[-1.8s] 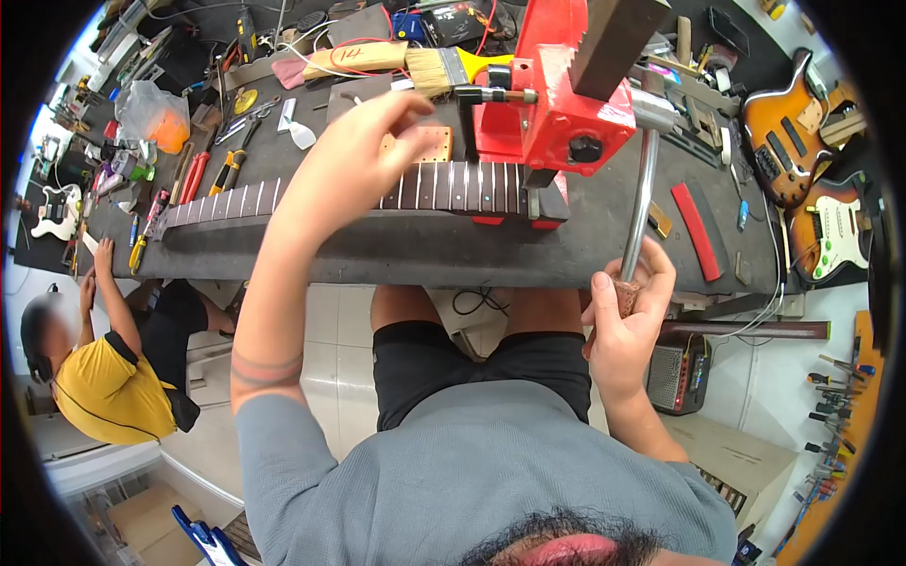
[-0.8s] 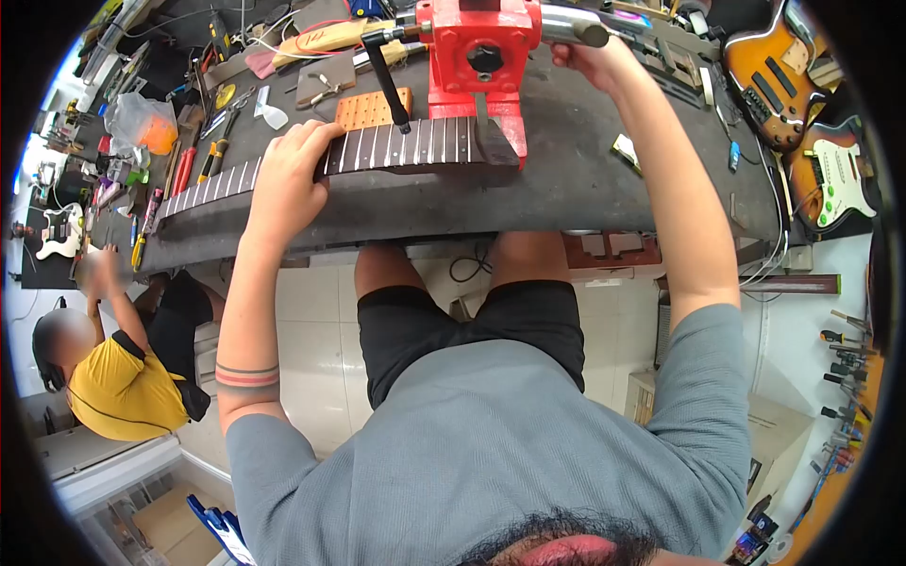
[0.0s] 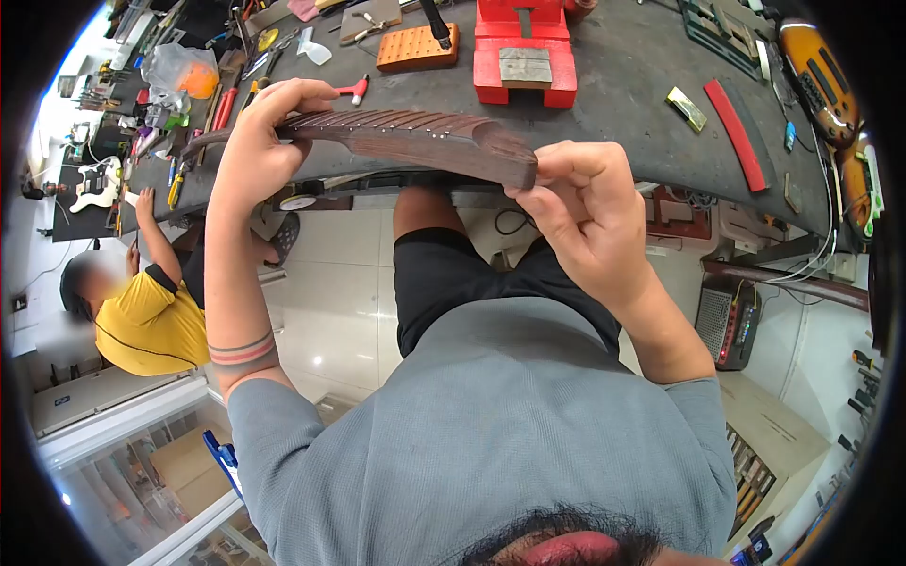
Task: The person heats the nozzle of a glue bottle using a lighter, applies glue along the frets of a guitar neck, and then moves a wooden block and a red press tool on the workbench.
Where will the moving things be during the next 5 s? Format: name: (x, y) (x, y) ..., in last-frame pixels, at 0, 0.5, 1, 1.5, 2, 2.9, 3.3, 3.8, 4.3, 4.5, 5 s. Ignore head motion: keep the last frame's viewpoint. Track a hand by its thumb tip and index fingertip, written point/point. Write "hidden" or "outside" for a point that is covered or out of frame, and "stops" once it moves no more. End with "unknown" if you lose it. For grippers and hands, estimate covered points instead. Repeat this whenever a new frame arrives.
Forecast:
dark wooden fretted guitar neck: (361, 133) (361, 154) (357, 164) (396, 143) (401, 133) (421, 123) (440, 124) stops
white glue bottle with blue nozzle: (317, 52) (317, 52) (317, 52) (317, 52) (315, 52) (312, 50) (302, 50) (436, 159) (467, 164) (469, 164) (476, 160)
left hand: (295, 147)/(328, 96) (286, 163)/(314, 112) (281, 166)/(310, 118) (348, 152)/(372, 114) (378, 151)/(410, 111) (328, 52)/(310, 47) (315, 50)/(308, 46) (440, 168)/(409, 147) (478, 173)/(455, 147) (478, 171)/(456, 147) (484, 169)/(466, 146)
right hand: (510, 200)/(537, 164) (502, 225)/(529, 214) (493, 246)/(519, 230) (532, 216)/(553, 142) (552, 172)/(556, 137) (534, 168)/(545, 116) (527, 168)/(539, 111) stops

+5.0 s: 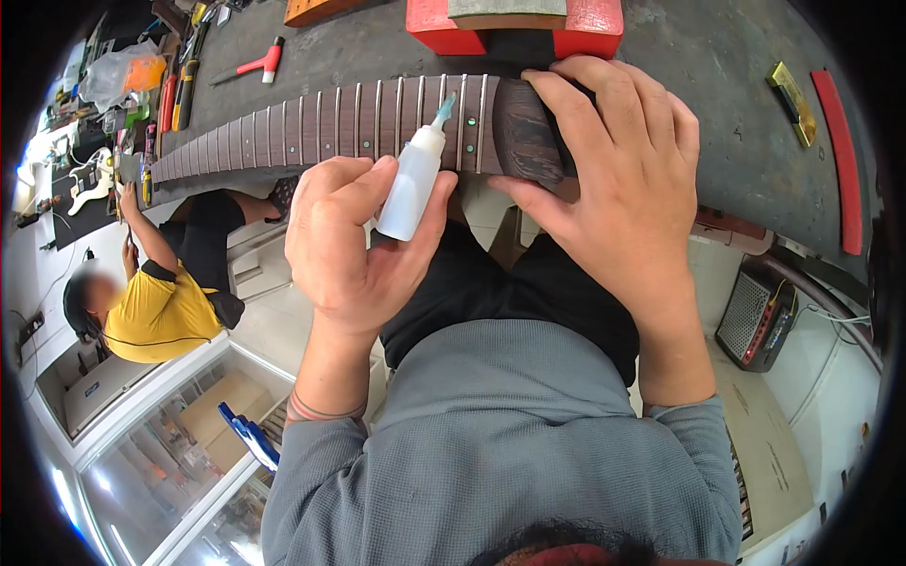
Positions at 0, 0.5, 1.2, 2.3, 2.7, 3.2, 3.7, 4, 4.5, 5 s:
dark wooden fretted guitar neck: (347, 123) (343, 121) (348, 123) (349, 126) (350, 127) (345, 130) (348, 137) (348, 139) (340, 142) (358, 126)
white glue bottle with blue nozzle: (413, 181) (415, 175) (420, 180) (421, 196) (422, 210) (421, 226) (422, 245) (421, 253) (415, 272) (425, 191)
left hand: (440, 181)/(384, 166) (443, 174)/(390, 161) (441, 179)/(399, 170) (444, 191)/(402, 186) (443, 200)/(408, 202) (438, 222)/(401, 223) (438, 239)/(401, 245) (440, 245)/(403, 252) (439, 259)/(398, 269) (456, 188)/(403, 177)

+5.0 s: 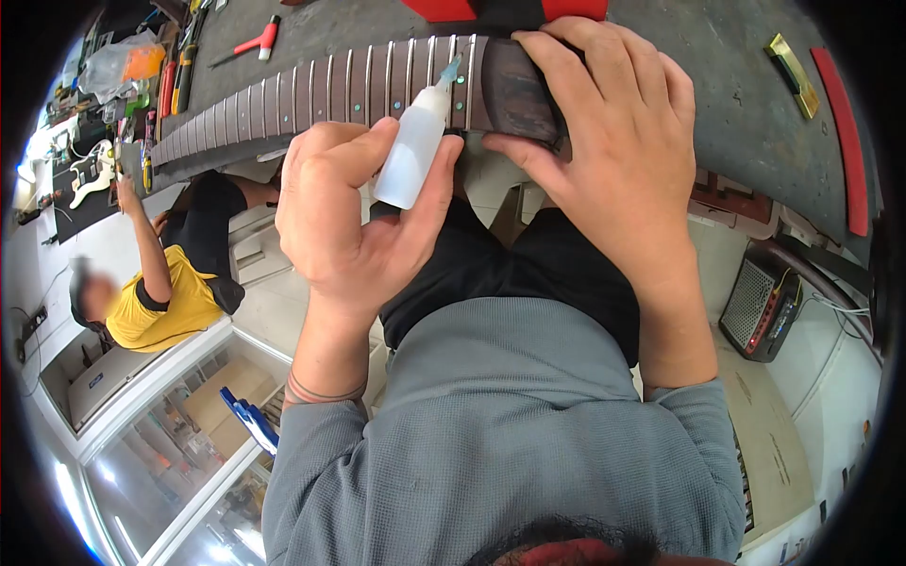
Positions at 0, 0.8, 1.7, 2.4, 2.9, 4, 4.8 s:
dark wooden fretted guitar neck: (347, 88) (350, 83) (344, 91) (338, 95) (337, 97) (318, 102) (342, 76)
white glue bottle with blue nozzle: (413, 147) (425, 133) (423, 171) (426, 208) (423, 229) (293, 206) (347, 126)
left hand: (445, 146)/(388, 131) (451, 134)/(408, 121) (447, 166)/(402, 163) (447, 201)/(408, 197) (445, 218)/(409, 217) (307, 226)/(267, 175) (339, 158)/(319, 100)

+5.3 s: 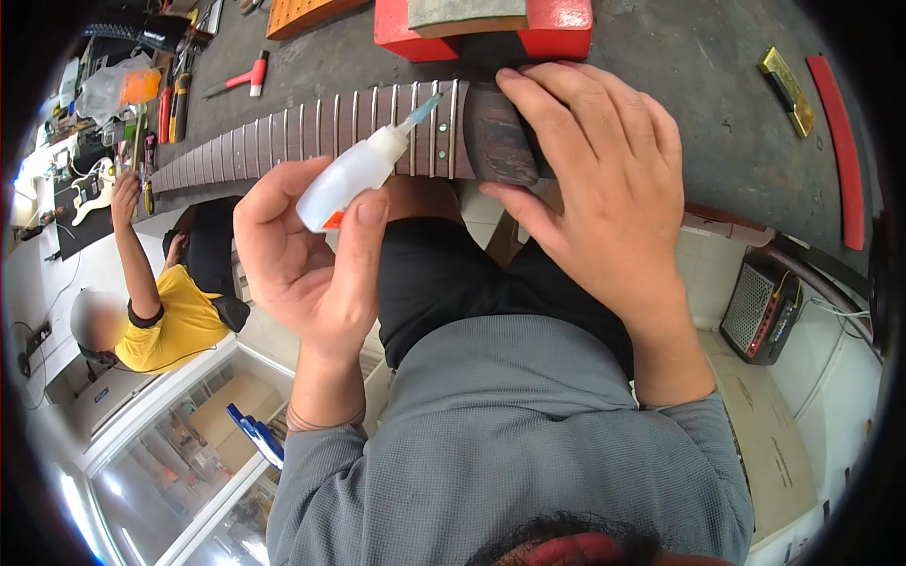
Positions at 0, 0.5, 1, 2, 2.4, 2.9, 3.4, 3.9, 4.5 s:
dark wooden fretted guitar neck: (333, 127) (301, 138) stops
white glue bottle with blue nozzle: (351, 177) (468, 274) (696, 284) (713, 281) (714, 288) (714, 289) (732, 305) (741, 397) (735, 384)
gold lighter: (786, 91) (782, 77) (791, 285) (780, 342) (779, 358) (780, 363) (766, 365) (725, 447) (730, 433)
left hand: (350, 193)/(302, 165) (459, 326)/(459, 245) (682, 329)/(674, 283) (708, 303)/(716, 239) (710, 309)/(719, 246) (712, 311)/(718, 248) (732, 333)/(744, 255) (741, 412)/(749, 387) (735, 396)/(743, 374)
right hand: (506, 188)/(507, 81) (768, 84)/(792, 72) (766, 309)/(774, 247) (778, 360)/(761, 297) (776, 375)/(758, 322) (780, 376)/(760, 327) (763, 365)/(758, 333) (739, 437)/(721, 431) (738, 421)/(728, 418)

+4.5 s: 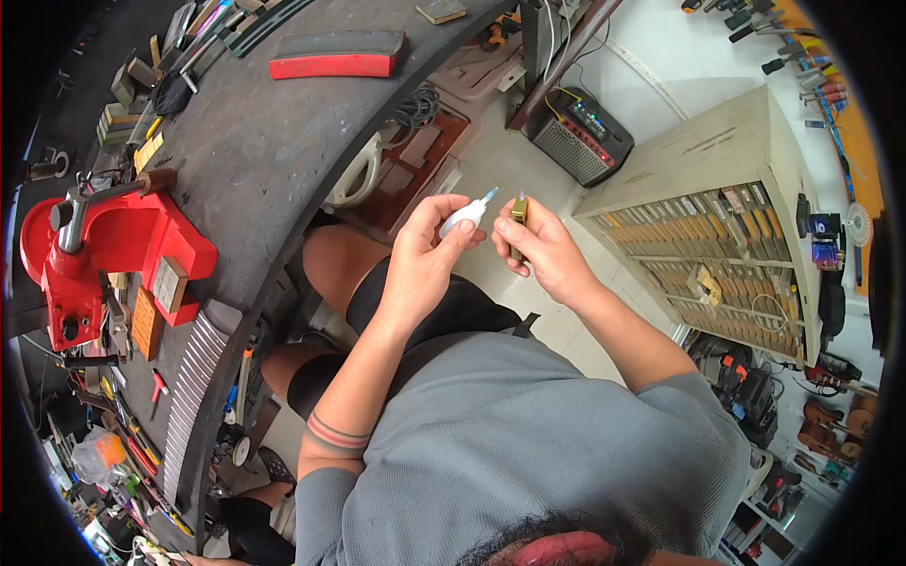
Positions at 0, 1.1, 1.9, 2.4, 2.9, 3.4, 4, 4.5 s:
white glue bottle with blue nozzle: (464, 216) (461, 220) (460, 222) (460, 223) (436, 215) (299, 300) (209, 403) (214, 389)
gold lighter: (518, 226) (509, 225) (508, 226) (506, 226) (503, 225) (347, 160) (195, 162) (195, 162)
left hand: (469, 219)/(468, 204) (466, 229)/(463, 211) (468, 229)/(463, 213) (467, 230)/(463, 213) (446, 223)/(440, 201) (308, 307)/(292, 281) (216, 400)/(199, 398) (220, 386)/(199, 393)
right hand: (499, 218)/(504, 227) (490, 212)/(489, 228) (491, 213)/(487, 228) (489, 213)/(489, 230) (486, 221)/(491, 220) (332, 183)/(332, 147) (207, 169)/(201, 153) (242, 332)/(206, 290)

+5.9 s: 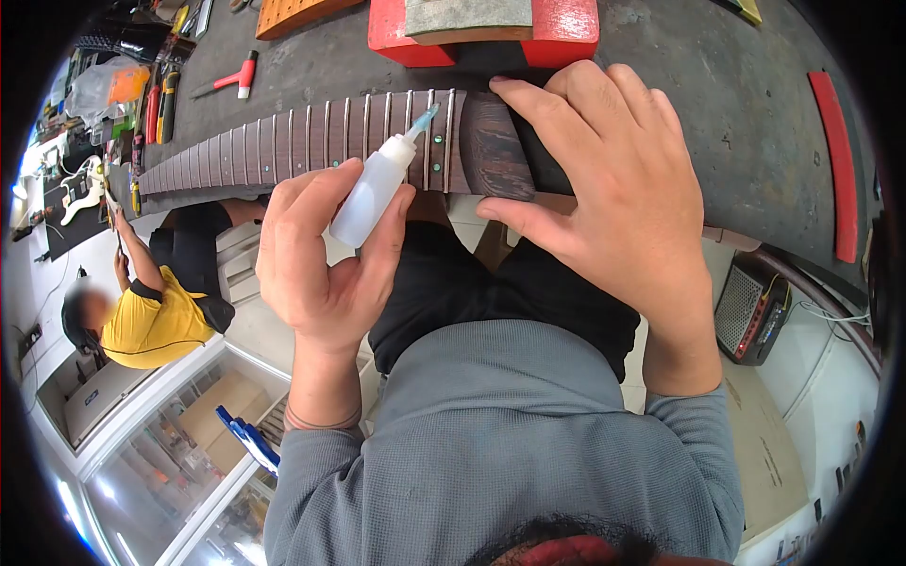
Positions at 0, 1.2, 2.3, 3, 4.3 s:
white glue bottle with blue nozzle: (374, 191) (386, 200) (390, 202) (390, 200) (395, 271)
left hand: (400, 191)/(348, 166) (408, 201)/(363, 175) (408, 200)/(370, 177) (406, 196)/(371, 172) (408, 263)/(374, 257)
right hand: (507, 211)/(511, 91) (509, 212)/(509, 94) (508, 209)/(514, 92) (508, 209)/(515, 92) (508, 203)/(528, 101)

